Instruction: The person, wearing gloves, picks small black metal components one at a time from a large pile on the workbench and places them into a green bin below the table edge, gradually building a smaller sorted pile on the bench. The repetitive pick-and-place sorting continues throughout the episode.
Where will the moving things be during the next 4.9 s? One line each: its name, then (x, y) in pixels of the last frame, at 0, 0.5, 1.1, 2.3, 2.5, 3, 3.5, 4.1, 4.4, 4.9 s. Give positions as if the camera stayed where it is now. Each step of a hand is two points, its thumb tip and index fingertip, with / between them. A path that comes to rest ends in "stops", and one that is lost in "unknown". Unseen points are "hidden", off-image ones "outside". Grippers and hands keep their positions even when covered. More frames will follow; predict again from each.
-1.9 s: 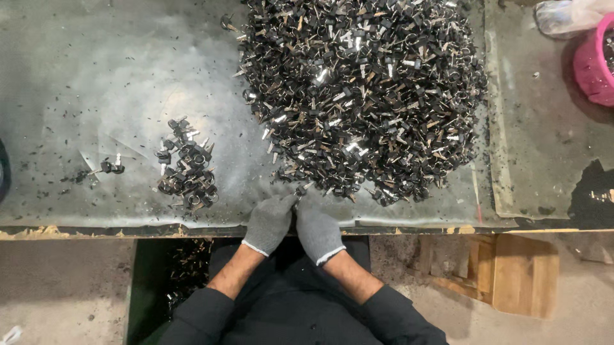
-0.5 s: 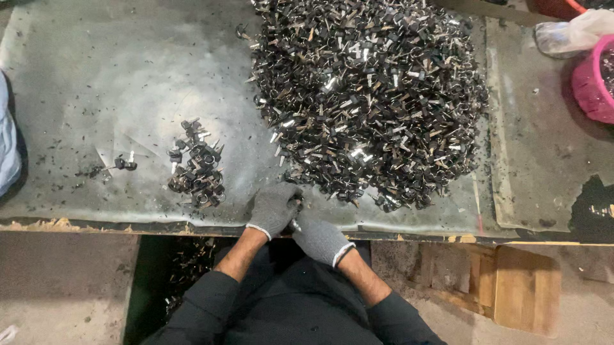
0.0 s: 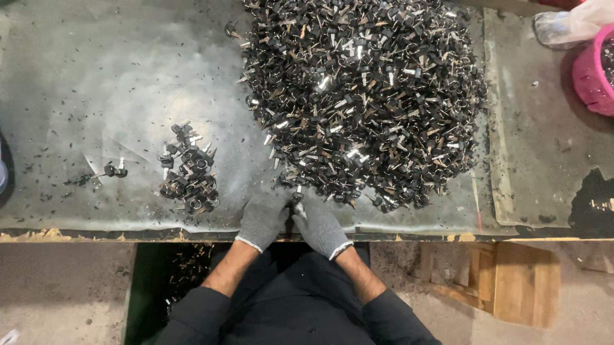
black-headed keys on a ring: (295, 198) (291, 198) (293, 196) (296, 199) (297, 205) (296, 205) (293, 203) (293, 204) (283, 201) (217, 188)
black-headed keys on a ring: hidden hidden hidden hidden hidden hidden (282, 181) (282, 181) (282, 181) (287, 193)
left hand: (287, 210)/(293, 193) (282, 204)/(288, 196) (287, 204)/(292, 191) (286, 213)/(286, 203) (284, 214)/(285, 204) (285, 213)/(291, 199) (282, 205)/(278, 201) (288, 211)/(290, 199) (274, 202)/(276, 192) (285, 200)/(290, 186)
right hand: (294, 216)/(301, 198) (302, 214)/(306, 197) (304, 208)/(305, 194) (298, 216)/(303, 206) (302, 219)/(312, 198) (292, 223)/(298, 216) (311, 225)/(297, 210) (301, 221)/(308, 200) (298, 215)/(299, 194) (298, 216)/(305, 191)

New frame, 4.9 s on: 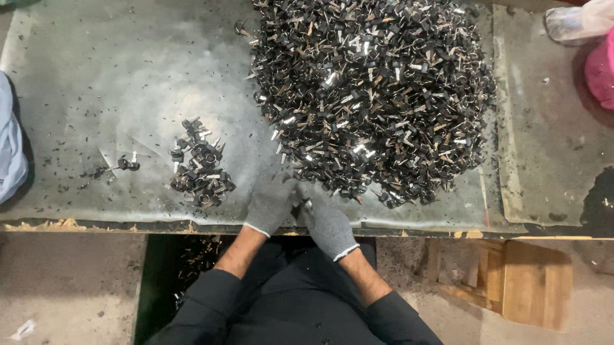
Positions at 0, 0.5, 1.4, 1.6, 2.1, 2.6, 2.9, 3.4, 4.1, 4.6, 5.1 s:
black-headed keys on a ring: (294, 189) (314, 201) (301, 190) (303, 190) (304, 194) (301, 196) (301, 192) (302, 201) (297, 198) (294, 194) (297, 198)
left hand: (291, 195)/(297, 182) (310, 205)/(309, 197) (296, 204)/(296, 196) (296, 200)/(298, 190) (295, 203)/(297, 190) (291, 206)/(293, 186) (290, 205)/(298, 194) (295, 208)/(288, 207) (296, 213)/(287, 210) (296, 202)/(295, 188) (290, 205)/(290, 202)
right hand: (305, 211)/(311, 187) (315, 224)/(314, 217) (320, 209)/(312, 183) (313, 206)/(310, 185) (310, 208)/(317, 193) (307, 208)/(316, 203) (305, 213)/(306, 201) (307, 216)/(312, 191) (306, 213)/(315, 193) (315, 211)/(325, 205) (309, 213)/(309, 188)

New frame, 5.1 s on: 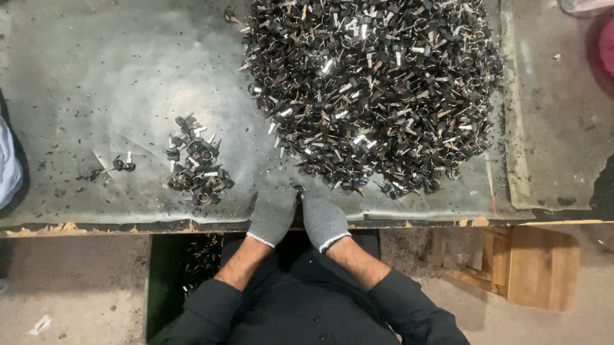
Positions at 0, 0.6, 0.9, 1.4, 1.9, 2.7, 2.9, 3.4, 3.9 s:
black-headed keys on a ring: (298, 191) (299, 191) (299, 190) (298, 186) (299, 196) (229, 163) (224, 149) stops
black-headed keys on a ring: hidden hidden hidden hidden hidden hidden (299, 160) (292, 183) (299, 185)
small metal blade: (315, 195) (308, 196) (305, 196) (307, 198) (308, 200) (302, 197) (303, 198) (306, 198) (302, 193)
left hand: (292, 198)/(291, 195) (290, 197)/(293, 188) (291, 196)/(292, 187) (290, 199)/(297, 189) (294, 202)/(285, 196) (284, 171)/(281, 163) (304, 166)/(304, 150) (291, 194)/(289, 181) (295, 195)/(300, 181)
right hand: (311, 205)/(310, 180) (309, 204)/(314, 195) (305, 206)/(304, 180) (307, 206)/(312, 203) (307, 208)/(318, 189) (308, 203)/(300, 175) (303, 204)/(302, 180) (302, 202)/(302, 177) (308, 203)/(308, 191)

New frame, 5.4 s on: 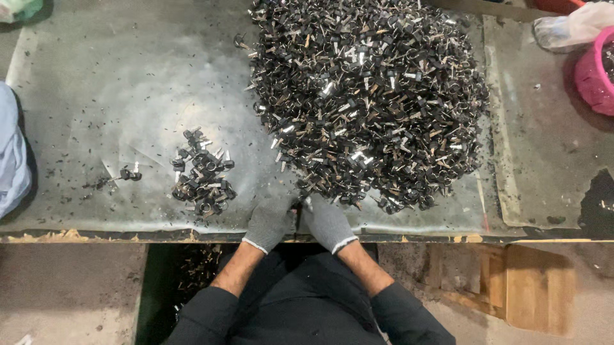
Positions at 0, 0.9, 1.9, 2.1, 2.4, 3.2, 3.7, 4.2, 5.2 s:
black-headed keys on a ring: (297, 204) (302, 203) (296, 203) (297, 201) (299, 203) (303, 205) (299, 207) (300, 213) (227, 177)
small metal blade: (308, 201) (303, 214) (310, 215) (295, 228) (309, 212) (311, 210) (311, 213) (310, 216) (306, 212)
left hand: (294, 211)/(296, 197) (290, 215)/(288, 212) (293, 214)/(283, 214) (297, 203)/(297, 195) (293, 210)/(291, 198) (293, 217)/(294, 199) (290, 216)/(295, 200) (292, 218)/(289, 216) (303, 201)/(309, 187)
right hand: (307, 212)/(313, 207) (305, 219)/(311, 205) (311, 220)/(317, 212) (297, 235)/(299, 225) (311, 220)/(316, 208) (306, 220)/(310, 210) (312, 220)/(315, 199) (310, 226)/(311, 208) (303, 220)/(311, 208)

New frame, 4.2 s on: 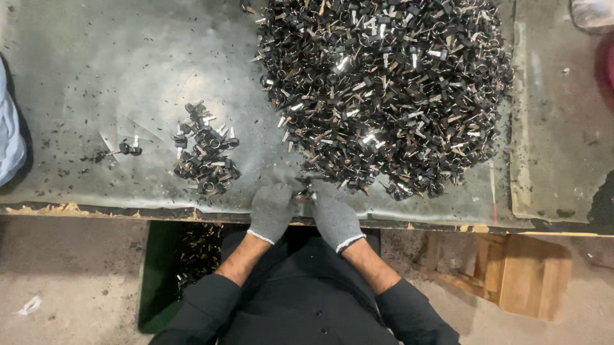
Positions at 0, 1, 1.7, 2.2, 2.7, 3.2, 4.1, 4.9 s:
black-headed keys on a ring: (304, 193) (230, 153) stops
black-headed keys on a ring: hidden (312, 171) (302, 186) (302, 187) (305, 184) (306, 178) (305, 189) (304, 189)
left hand: (296, 198)/(292, 196) (308, 181)/(315, 167) (297, 194)/(299, 179) (293, 193)/(294, 178) (295, 192)/(297, 179) (295, 190)/(302, 181) (295, 197)/(291, 197) (302, 192)/(302, 179)

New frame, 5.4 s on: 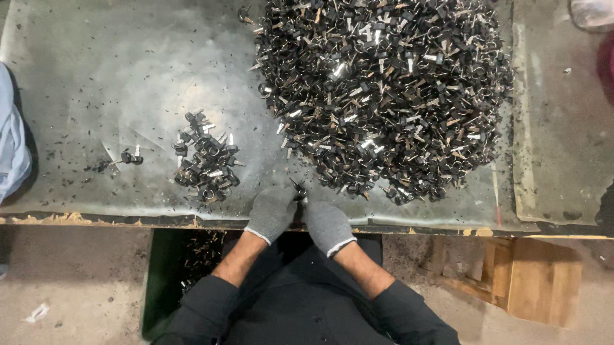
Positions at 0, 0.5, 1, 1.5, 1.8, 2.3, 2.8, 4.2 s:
black-headed keys on a ring: (299, 191) (302, 192) (307, 189) (309, 189) (307, 188) (301, 185) (305, 185) (232, 145)
small metal blade: (305, 200) (311, 200) (317, 200) (314, 194) (313, 194) (311, 194) (314, 189) (322, 208)
left hand: (293, 202)/(294, 196) (297, 199)/(297, 192) (298, 199)/(297, 183) (296, 201)/(299, 181) (299, 199)/(301, 189) (296, 201)/(291, 179) (297, 202)/(298, 193) (313, 195)/(303, 184)
right hand: (307, 209)/(318, 181) (318, 203)/(317, 198) (315, 205)/(317, 192) (314, 205)/(319, 202) (320, 208)/(320, 198) (311, 200)/(316, 195) (313, 199)/(319, 187) (317, 213)/(324, 202)

